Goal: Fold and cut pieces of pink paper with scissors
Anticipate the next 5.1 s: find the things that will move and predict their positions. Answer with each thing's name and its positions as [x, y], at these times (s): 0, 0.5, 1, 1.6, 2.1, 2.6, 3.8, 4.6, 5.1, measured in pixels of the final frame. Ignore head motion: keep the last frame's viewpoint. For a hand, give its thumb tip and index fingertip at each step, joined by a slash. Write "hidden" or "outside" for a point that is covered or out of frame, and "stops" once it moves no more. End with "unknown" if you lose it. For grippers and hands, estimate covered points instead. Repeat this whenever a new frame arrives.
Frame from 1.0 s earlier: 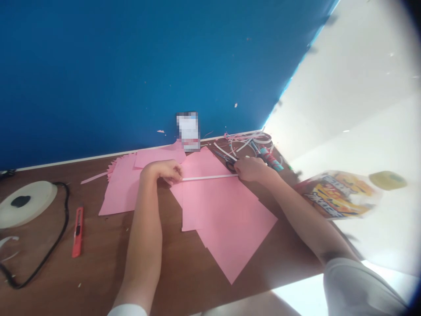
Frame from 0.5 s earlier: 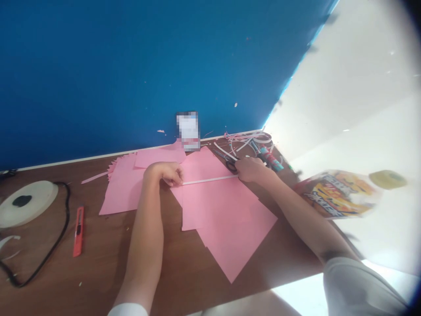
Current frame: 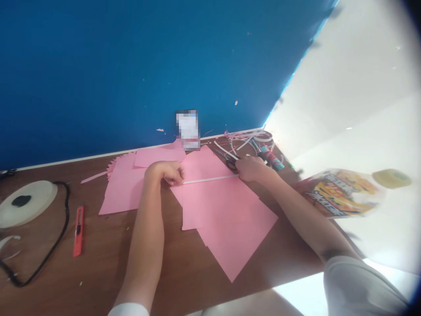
pink paper sheet with white tape along one edge: [214, 203] [214, 203] [213, 200] [209, 187] [207, 185] [199, 189] [198, 189] [196, 190] [195, 188]
left hand: [181, 186]/[183, 181] [180, 187]/[183, 181] [181, 184]/[183, 179] [180, 179]/[179, 175] [182, 173]/[178, 173] [190, 157]/[188, 159] [219, 161]/[214, 169] [215, 160]/[213, 166] [213, 161]/[213, 167]
right hand: [243, 173]/[238, 169] [242, 175]/[238, 169] [242, 173]/[238, 169] [240, 159]/[239, 161] [238, 160]/[237, 154] [229, 162]/[229, 166] [224, 160]/[222, 163] [222, 158]/[224, 165] [231, 147]/[224, 148]

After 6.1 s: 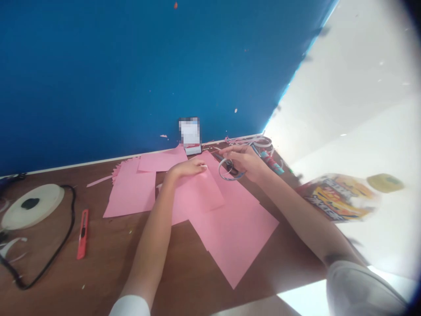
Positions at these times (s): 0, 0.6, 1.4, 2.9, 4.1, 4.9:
pink paper sheet with white tape along one edge: [197, 192] [198, 190] [201, 195] [205, 191] [209, 191] [216, 189]
curled white tape backing strip: [228, 169] [234, 153] hidden hidden hidden hidden
left hand: [209, 168]/[205, 171] [200, 176]/[209, 156] [211, 177]/[211, 169] [215, 168]/[216, 169] [210, 172]/[212, 170] [201, 169]/[204, 163]
right hand: [227, 154]/[223, 153] [228, 158]/[226, 158] [216, 165]/[219, 167] [219, 165]/[216, 150] [222, 168]/[220, 173] [227, 165]/[225, 169]

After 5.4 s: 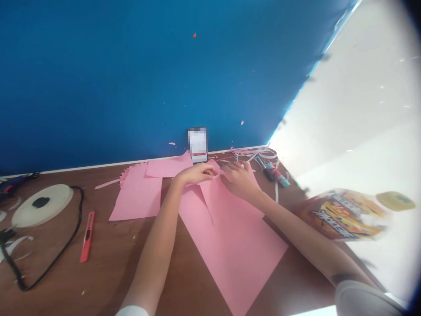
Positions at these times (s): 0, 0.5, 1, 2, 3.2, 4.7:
left hand: [215, 179]/[217, 177] [217, 178]/[220, 172] [221, 174]/[223, 173] [219, 175]/[222, 171] [222, 172]/[225, 162] [222, 170]/[223, 168]

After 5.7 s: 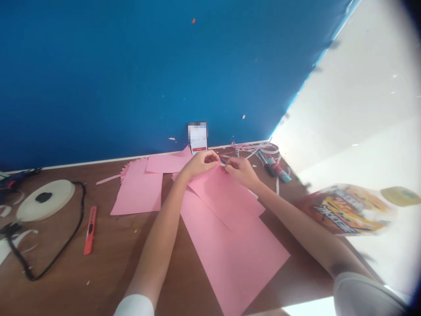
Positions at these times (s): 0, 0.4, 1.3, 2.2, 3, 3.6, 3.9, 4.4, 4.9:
pink paper sheet with white tape along one edge: [224, 195] [223, 195] [221, 194] [219, 191] stops
left hand: [218, 163]/[220, 162] [215, 163]/[217, 161] [210, 161]/[213, 158] [208, 160]/[209, 157] [205, 159]/[206, 157] [204, 159]/[205, 156] [205, 159]/[205, 155] [204, 159]/[204, 156] [203, 161]/[207, 159]

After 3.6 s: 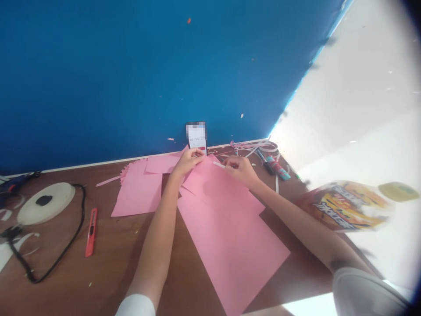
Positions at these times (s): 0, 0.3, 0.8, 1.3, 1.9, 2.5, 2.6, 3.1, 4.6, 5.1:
left hand: [203, 158]/[204, 156] [204, 158]/[204, 155] [203, 159]/[203, 156] [202, 161]/[206, 158] [209, 162]/[207, 164] [209, 163]/[208, 162] [208, 163]/[208, 161] [207, 165]/[210, 160] [208, 160]/[205, 159] [211, 162]/[207, 162]
right hand: [229, 168]/[227, 172] [229, 167]/[231, 173] [229, 168]/[230, 173] [223, 163]/[224, 166] [219, 169]/[218, 167] [224, 168]/[224, 174] [225, 166]/[225, 172] [223, 164]/[222, 164] [225, 166]/[227, 173] [232, 160]/[231, 161]

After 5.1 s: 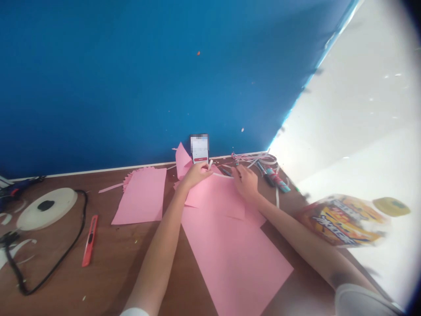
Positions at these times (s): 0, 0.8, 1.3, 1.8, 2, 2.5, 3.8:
pink paper sheet with white tape along one edge: [218, 195] [221, 204] [219, 205] [222, 214] [214, 216] [208, 212] [204, 219]
left hand: [213, 172]/[210, 172] [216, 175]/[216, 172] [212, 175]/[210, 172] [213, 180]/[214, 179] [210, 179]/[211, 177] [205, 178]/[205, 173] [218, 183]/[215, 181]
right hand: [234, 171]/[233, 173] [221, 180]/[222, 185] [220, 182]/[221, 187] [220, 184]/[220, 187] [217, 186]/[218, 190] [218, 186]/[221, 192] [219, 187]/[219, 188]

